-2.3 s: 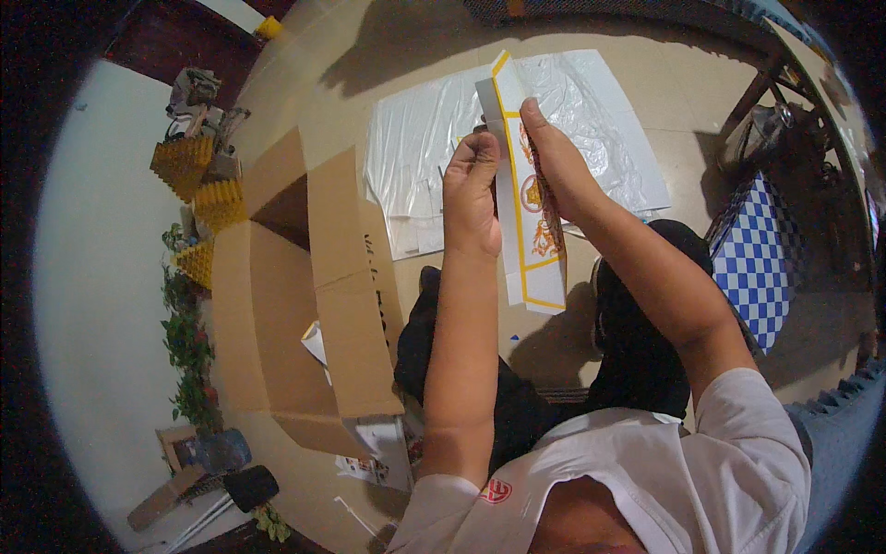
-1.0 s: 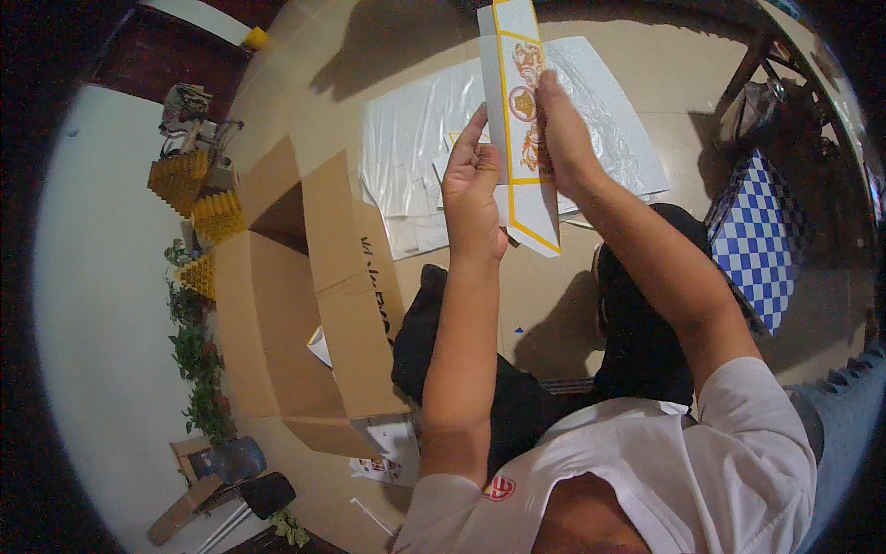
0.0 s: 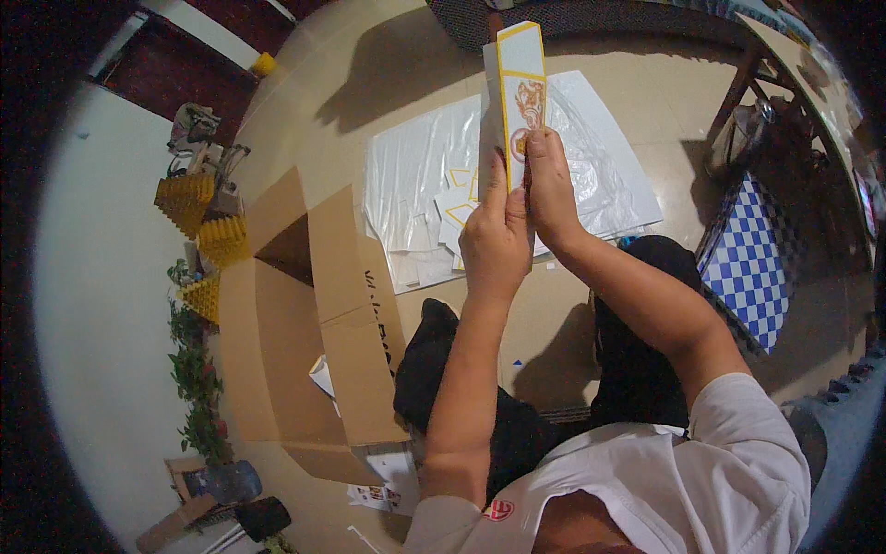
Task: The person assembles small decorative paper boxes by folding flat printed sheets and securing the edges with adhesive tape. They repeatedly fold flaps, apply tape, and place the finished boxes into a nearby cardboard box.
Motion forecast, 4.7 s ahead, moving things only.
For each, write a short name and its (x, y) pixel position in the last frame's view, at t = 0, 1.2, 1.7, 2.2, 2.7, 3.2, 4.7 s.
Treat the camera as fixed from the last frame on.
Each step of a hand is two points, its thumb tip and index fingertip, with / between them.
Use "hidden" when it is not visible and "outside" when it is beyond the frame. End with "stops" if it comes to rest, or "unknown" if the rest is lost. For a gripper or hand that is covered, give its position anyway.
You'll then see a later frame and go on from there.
white paper box sheet with yellow trim and orange print: (518, 132) (488, 171) (473, 167) (471, 169) (464, 181) (467, 189) (566, 228)
left hand: (524, 188)/(498, 155) (521, 203)/(520, 190) (480, 204)/(482, 189) (499, 190)/(489, 185) (480, 188)/(443, 175) (485, 189)/(479, 186) (564, 229)/(556, 230)
right hand: (539, 130)/(521, 135) (503, 150)/(498, 129) (514, 139)/(522, 121) (521, 143)/(532, 125) (494, 161)/(467, 154) (492, 173)/(468, 166) (634, 269)/(637, 268)

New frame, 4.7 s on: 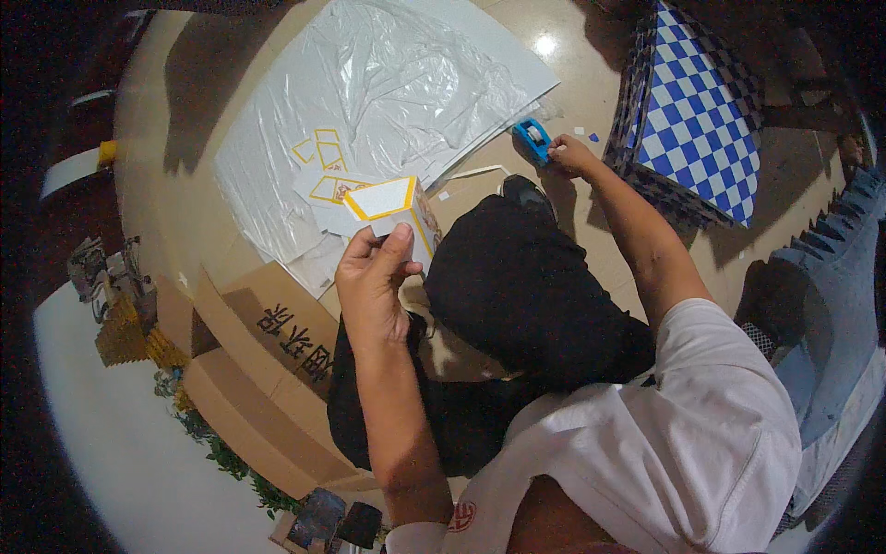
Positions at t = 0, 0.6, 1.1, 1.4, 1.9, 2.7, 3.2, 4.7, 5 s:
white paper box sheet with yellow trim and orange print: (404, 216) (404, 201) (348, 246) (311, 249) (232, 355) (232, 378) (213, 359) (209, 316) (189, 320)
left hand: (400, 225)/(395, 222) (388, 213)/(384, 214) (343, 228)/(342, 230) (322, 239)/(326, 244) (288, 324)/(280, 335) (269, 347)/(262, 364) (268, 349)/(241, 340) (247, 327)/(260, 308) (237, 332)/(255, 327)
right hand: (548, 150)/(550, 146) (558, 157)/(559, 160) (534, 176)/(535, 176) (393, 174)/(357, 124) (274, 335)/(206, 282) (249, 345)/(224, 319) (234, 326)/(219, 303) (321, 324)/(260, 265) (293, 330)/(241, 274)

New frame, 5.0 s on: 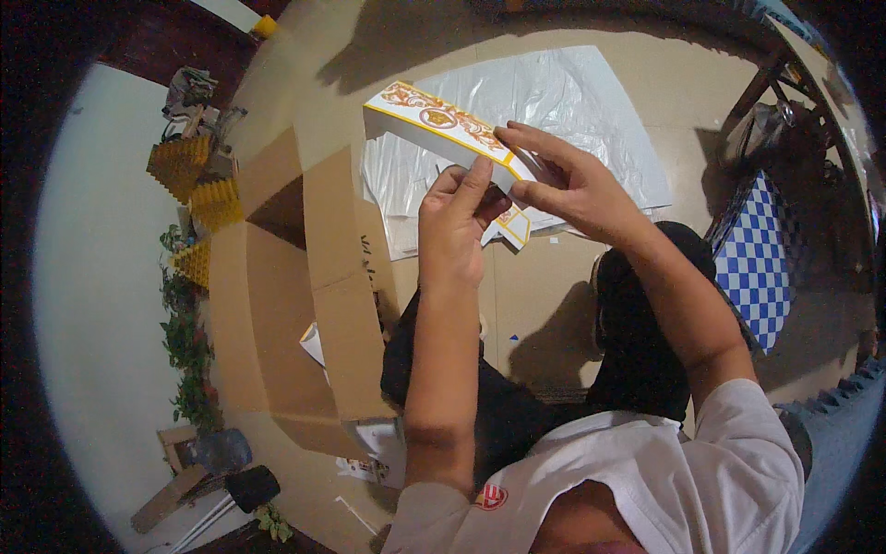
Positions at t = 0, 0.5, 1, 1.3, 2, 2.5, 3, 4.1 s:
white paper box sheet with yellow trim and orange print: (439, 125) (434, 143) (441, 150) (439, 151) (439, 154) (457, 160) (514, 179) (536, 185)
left hand: (478, 160)/(483, 173) (483, 158)/(499, 165) (495, 160)/(500, 159) (501, 161)/(505, 160) (508, 160)/(510, 162) (512, 165)/(509, 161) (536, 190)/(528, 190) (559, 195)/(553, 197)
right hand: (520, 192)/(506, 138) (519, 173)/(514, 125) (518, 173)/(518, 116) (519, 174)/(518, 119) (530, 152)/(519, 127) (553, 130)/(534, 122) (653, 244)/(654, 237) (640, 258)/(639, 260)

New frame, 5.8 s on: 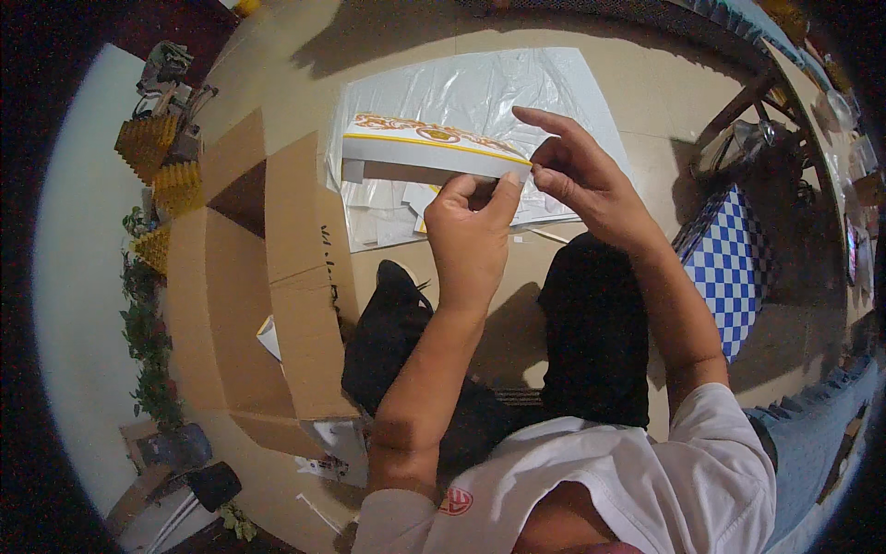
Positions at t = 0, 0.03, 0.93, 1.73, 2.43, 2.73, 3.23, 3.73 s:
white paper box sheet with yellow trim and orange print: (436, 147) (435, 147) (441, 151) (466, 112) (491, 189) (505, 237) (522, 248) (527, 255)
left hand: (513, 174)/(511, 171) (514, 175)/(511, 170) (528, 176)/(521, 173) (488, 203)/(483, 144) (487, 178)/(453, 133) (512, 204)/(496, 181) (525, 208)/(517, 191) (523, 211)/(520, 196)
right hand: (536, 179)/(523, 119) (536, 179)/(523, 118) (536, 170)/(527, 139) (569, 165)/(553, 116) (542, 208)/(516, 155) (528, 214)/(505, 144) (539, 191)/(516, 161) (535, 195)/(510, 176)

